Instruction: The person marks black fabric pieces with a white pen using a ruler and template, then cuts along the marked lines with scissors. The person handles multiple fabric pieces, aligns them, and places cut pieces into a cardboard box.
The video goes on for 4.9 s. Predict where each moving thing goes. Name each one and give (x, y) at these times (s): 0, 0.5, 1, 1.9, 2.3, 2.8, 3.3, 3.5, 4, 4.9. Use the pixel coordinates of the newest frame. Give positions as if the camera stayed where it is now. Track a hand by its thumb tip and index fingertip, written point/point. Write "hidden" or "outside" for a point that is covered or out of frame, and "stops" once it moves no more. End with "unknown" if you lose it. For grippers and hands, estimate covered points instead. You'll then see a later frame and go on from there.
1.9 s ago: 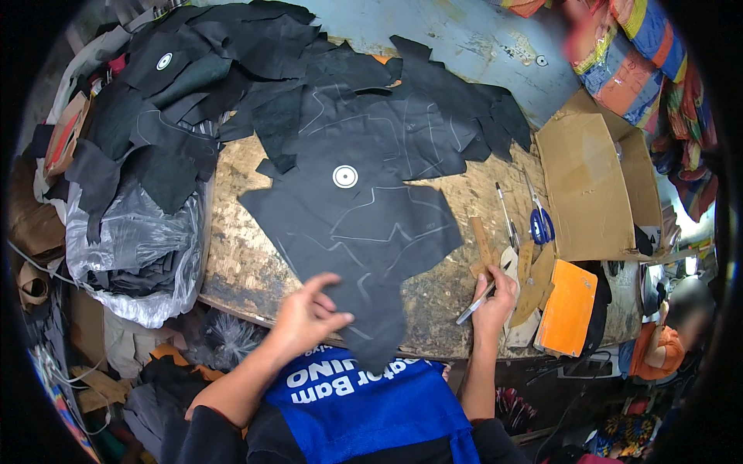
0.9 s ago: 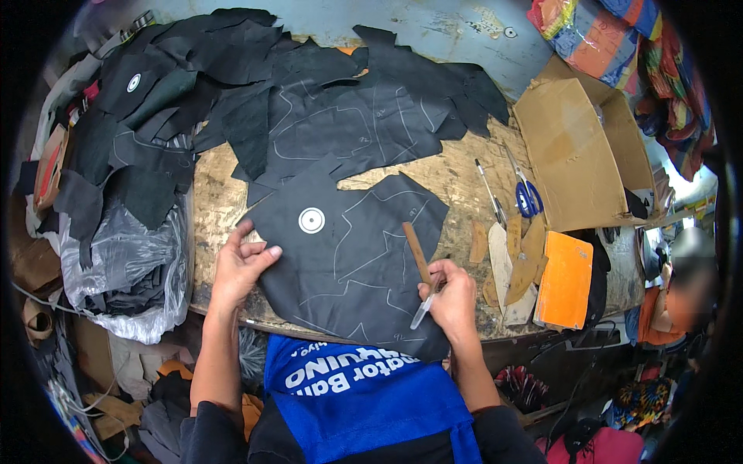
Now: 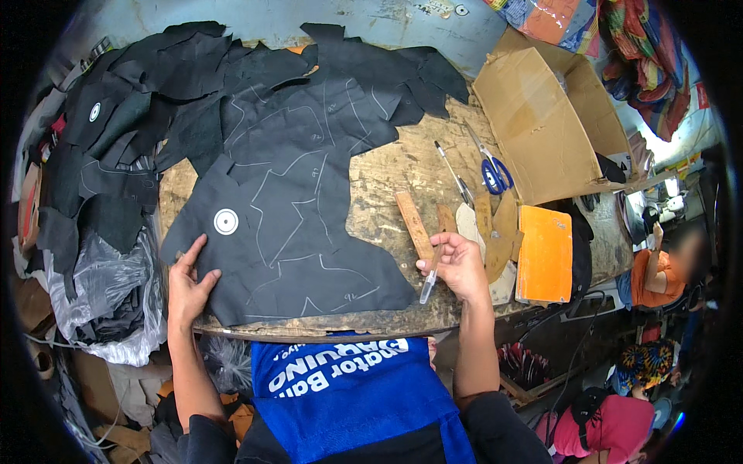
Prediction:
black leather piece with round white sticker: (279, 238) (274, 239) (289, 241) (354, 223) (354, 223) (353, 230) (369, 219) (368, 218) (365, 211) (365, 211)
clear marking pen: (432, 276) (425, 279) (401, 296) (366, 300) (326, 311) (395, 282) (433, 218) (441, 215) (346, 221) (307, 164)
cardboard strip template: (416, 230) (412, 231) (396, 239) (335, 263) (302, 269) (312, 287) (295, 238) (295, 233) stops
left hand: (215, 278)/(204, 237) (204, 292)/(200, 252) (236, 312)/(226, 266) (283, 296)/(275, 273) (312, 296)/(302, 262) (322, 318)/(312, 279) (298, 269)/(292, 228) (298, 263)/(288, 217) (297, 263)/(287, 215) (303, 270)/(294, 213)
right hand: (417, 263)/(428, 242) (413, 263)/(424, 244) (409, 272)/(413, 260) (357, 289)/(364, 272) (316, 302)/(319, 290) (375, 260)/(400, 230) (408, 207)/(425, 176) (424, 194)/(434, 175) (303, 236)/(302, 234) (282, 182)/(288, 183)

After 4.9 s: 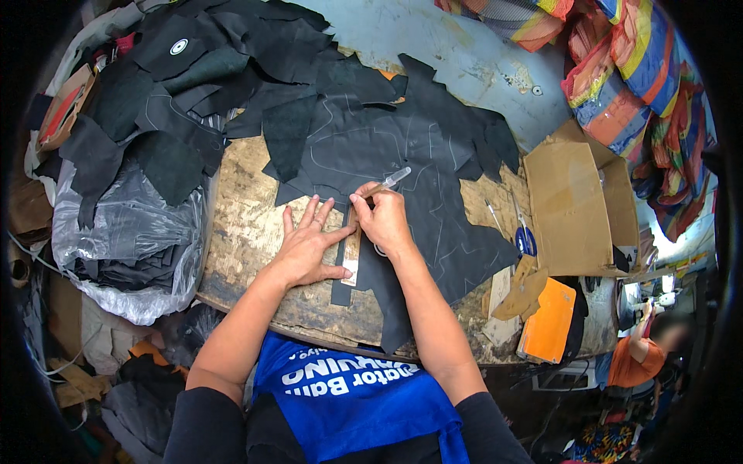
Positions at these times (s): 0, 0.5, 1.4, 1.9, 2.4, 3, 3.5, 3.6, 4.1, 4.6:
black leather piece with round white sticker: (434, 244) (434, 244) (434, 244) (434, 244) (434, 244) (434, 244) (432, 253) (432, 256) (420, 251) (416, 251)
clear marking pen: (381, 187) (395, 200) (404, 277) (370, 196) (399, 265) (395, 265) (432, 343) (421, 343) (388, 350) (424, 342)
cardboard strip template: (352, 245) (352, 244) (348, 243) (347, 245) (324, 250) (323, 251) (314, 252) (333, 251) (313, 195) (351, 272)
left hand: (345, 281)/(352, 226) (343, 279)/(349, 229) (340, 280)/(346, 228) (341, 279)/(346, 228) (312, 285)/(326, 232) (325, 257)/(320, 232) (322, 255)/(309, 262) (340, 251)/(328, 259) (321, 205)/(311, 197) (351, 310)/(338, 265)
right hand: (353, 195)/(357, 197) (368, 200)/(371, 202) (365, 281)/(367, 281) (357, 211)/(363, 213) (360, 263)/(360, 264) (361, 260)/(361, 261) (414, 323)/(423, 307) (404, 328)/(413, 312) (365, 340)/(366, 320) (413, 311)/(412, 300)

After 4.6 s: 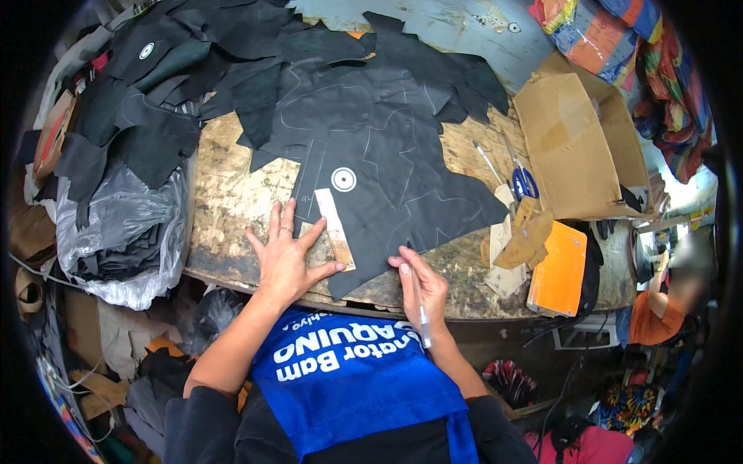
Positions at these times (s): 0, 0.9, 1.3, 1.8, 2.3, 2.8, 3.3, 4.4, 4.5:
clear marking pen: (418, 297) (387, 266) (363, 183) (382, 176) (396, 280) (410, 275) (398, 271) (436, 281) (437, 279)
cardboard strip template: (336, 230) (342, 238) (346, 242) (345, 239) (340, 241) (336, 243) (306, 252) (362, 235) (361, 235)
left hand: (339, 269)/(321, 224) (348, 290)/(332, 230) (346, 274)/(329, 223) (349, 279)/(336, 230) unknown
right hand: (402, 264)/(401, 251) (351, 277)/(355, 276) (332, 200)/(338, 200) (345, 187)/(350, 190) (363, 279)/(369, 277) (366, 270)/(369, 268) (358, 266)/(361, 264) (419, 247)/(414, 235) (420, 248)/(415, 235)

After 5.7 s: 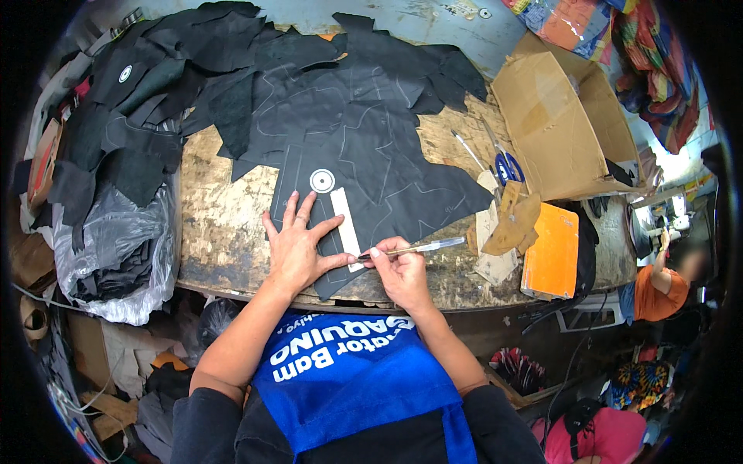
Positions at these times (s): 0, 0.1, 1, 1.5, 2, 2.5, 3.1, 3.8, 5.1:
clear marking pen: (413, 248) (413, 247) (360, 167) (371, 174) (404, 271) (418, 271) (357, 282) (434, 249) (408, 258)
cardboard strip template: (346, 230) (346, 229) (349, 234) (346, 231) (346, 231) (346, 230) (341, 218) (347, 231) (256, 238)
right hand: (372, 251)/(373, 250) (372, 250)/(373, 250) (333, 184)/(338, 183) (345, 180)/(352, 182) (365, 273)/(368, 268) (377, 254)/(379, 252) (343, 275)/(329, 249) (401, 240)/(384, 235) (368, 249)/(369, 251)

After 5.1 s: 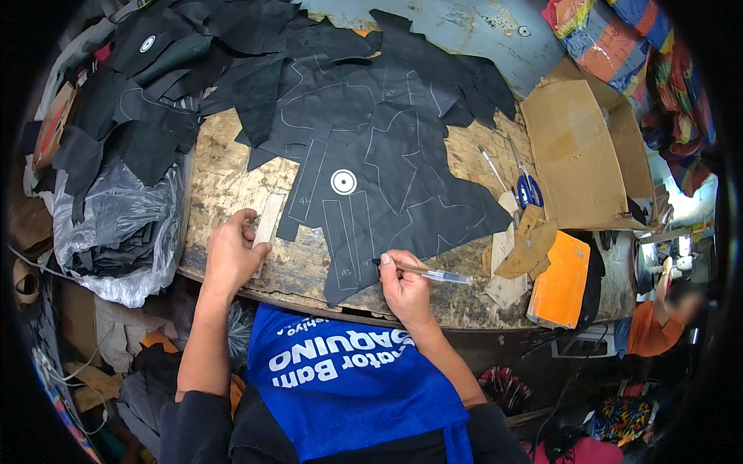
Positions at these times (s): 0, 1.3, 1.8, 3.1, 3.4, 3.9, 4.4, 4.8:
clear marking pen: (423, 271) (421, 283) (416, 284) (445, 288) (435, 294) (428, 290) (428, 289) (434, 288)
cardboard strip template: (266, 232) (363, 237) (362, 237) (323, 238) (281, 241) (269, 225) (309, 182) (303, 211)
left hand: (264, 249)/(255, 220) (363, 272)/(357, 225) (364, 264)/(357, 223) (320, 269)/(318, 223) (283, 263)/(275, 224) (267, 221)/(265, 188) (307, 174)/(305, 165) (313, 197)/(307, 162)
right hand: (382, 258)/(383, 260) (378, 275)/(382, 278) (375, 276)/(379, 277) (420, 253)/(421, 246) stops

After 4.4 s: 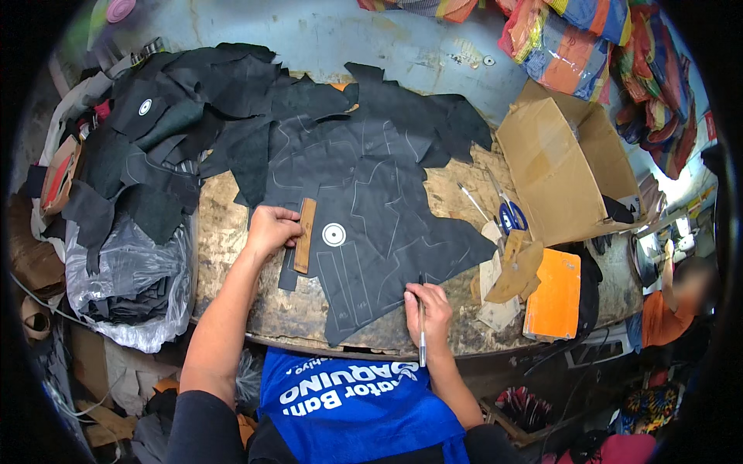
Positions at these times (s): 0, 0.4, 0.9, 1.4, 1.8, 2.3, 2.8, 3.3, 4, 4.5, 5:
black leather piece with round white sticker: (380, 244) (380, 244) (380, 244) (380, 244) (380, 244) (379, 243) (460, 190) (577, 154) (608, 182) hidden hidden
clear marking pen: (421, 322) (427, 321) (427, 323) (428, 321) (435, 303) (419, 221) (515, 215) (604, 179) (495, 169) (435, 190) (509, 210)
cardboard strip template: (304, 235) (301, 262) (327, 289) (308, 271) (292, 255) (267, 275) (266, 273) (259, 276) (265, 277) (268, 278) hidden
black leather piece with white outlines: (337, 158) (337, 158) (337, 158) (337, 158) (337, 158) (337, 158) (337, 158) (337, 158) (337, 158) (345, 184) (426, 209)
dark pointed leather scrap: (247, 162) (247, 162) (247, 162) (247, 162) (247, 162) (247, 162) (247, 162) (247, 162) (247, 162) (267, 163) (337, 192)
left hand: (302, 229)/(299, 220) (308, 249)/(300, 217) (333, 290)/(299, 248) (342, 290)/(328, 245) (284, 272)/(290, 243) (272, 278)/(262, 261) (270, 281)/(260, 267) (264, 282)/(253, 269) (272, 282)/(262, 270) (277, 282)/(266, 269) (305, 263)/(279, 218)
right hand: (408, 293)/(411, 287) (411, 291)/(414, 284) (408, 292)/(412, 285) (409, 292)/(413, 285) (417, 269)/(423, 258) (411, 219)/(427, 209) (512, 170)/(523, 168) (615, 181)/(615, 179) (504, 129)/(509, 126) (412, 190)/(419, 183) (487, 199)/(487, 191)

